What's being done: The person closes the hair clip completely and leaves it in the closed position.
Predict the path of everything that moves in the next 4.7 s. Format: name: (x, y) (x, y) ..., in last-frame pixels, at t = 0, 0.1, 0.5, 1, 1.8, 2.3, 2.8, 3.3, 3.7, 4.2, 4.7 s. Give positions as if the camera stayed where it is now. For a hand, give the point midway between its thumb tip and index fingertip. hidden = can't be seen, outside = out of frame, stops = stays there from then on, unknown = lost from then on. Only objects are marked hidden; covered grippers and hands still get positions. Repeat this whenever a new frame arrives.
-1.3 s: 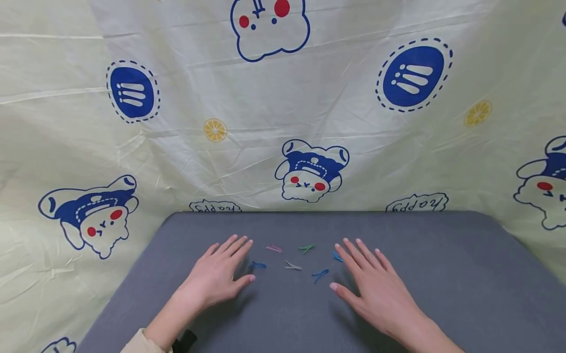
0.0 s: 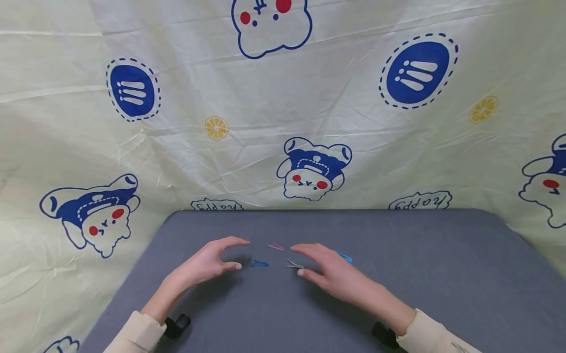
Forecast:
blue snap hair clip: (259, 264) (259, 264) (259, 264) (259, 264) (259, 264) (259, 264) (258, 264) (258, 265) (259, 262) (269, 257) (280, 256)
right hand: (304, 260) (301, 259) (292, 256) (284, 255) (275, 260) (273, 262) (273, 263) (273, 262) (273, 260) (283, 254) (293, 252)

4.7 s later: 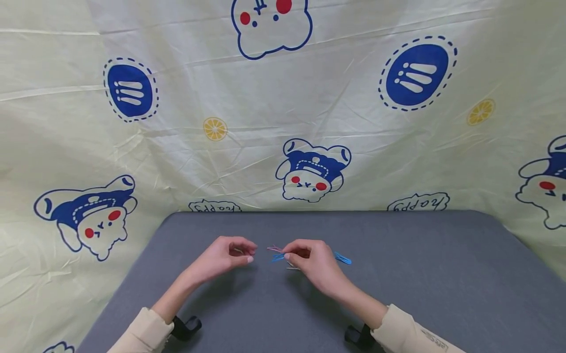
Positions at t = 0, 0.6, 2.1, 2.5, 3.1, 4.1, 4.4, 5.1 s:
blue snap hair clip: (279, 258) (290, 256) (315, 277) (315, 282) (310, 283) (310, 287) (310, 294) (309, 283)
left hand: (266, 253) (277, 257) (304, 278) (311, 280) (319, 285) (315, 286) (315, 290) (313, 282)
right hand: (293, 254) (304, 253) (330, 274) (330, 277) (325, 279) (326, 285) (326, 289) (326, 278)

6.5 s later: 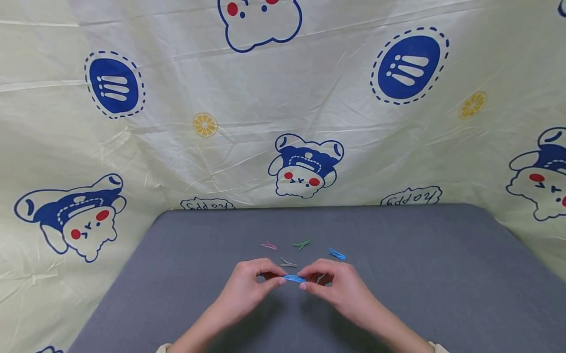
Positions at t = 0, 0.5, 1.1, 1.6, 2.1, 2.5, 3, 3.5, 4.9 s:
blue snap hair clip: (294, 278) (286, 279) (275, 281) stops
left hand: (298, 277) (289, 279) (279, 281) (277, 282) (276, 284) (276, 283) (270, 264) (267, 247) (266, 242)
right hand: (307, 279) (300, 281) (290, 282) (289, 284) (290, 285) (289, 283) (289, 269) (290, 249) (280, 244)

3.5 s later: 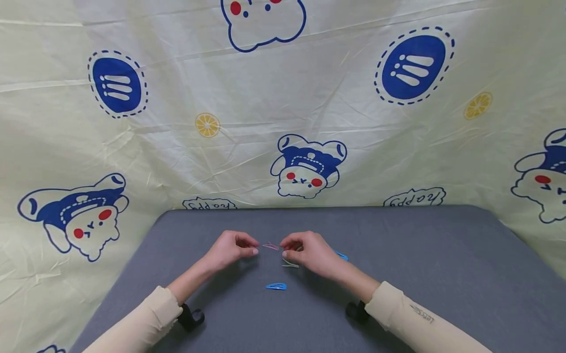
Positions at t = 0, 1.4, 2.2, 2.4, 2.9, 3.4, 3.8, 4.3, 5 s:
pink snap hair clip: (271, 246) (271, 246) (270, 249) (270, 248) (272, 244) (276, 241) (283, 240) (292, 240) (300, 249)
left hand: (269, 247) (268, 243) (269, 243) (268, 243) (269, 243) (270, 245) (275, 241) (281, 240) (289, 249)
right hand: (292, 250) (282, 245) (283, 246) (283, 244) (284, 240) (291, 238) (298, 238) (307, 239) (316, 247)

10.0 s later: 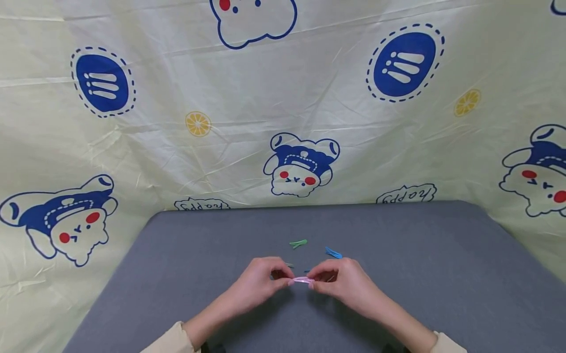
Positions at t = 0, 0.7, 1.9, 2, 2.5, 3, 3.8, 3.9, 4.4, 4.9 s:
left hand: (304, 279) (303, 281) (304, 287) (304, 286) (301, 273) (292, 248) (294, 241) stops
right hand: (317, 280) (316, 283) (317, 286) (317, 286) (318, 277) (320, 256) (318, 237) (318, 236) (314, 239) (311, 241)

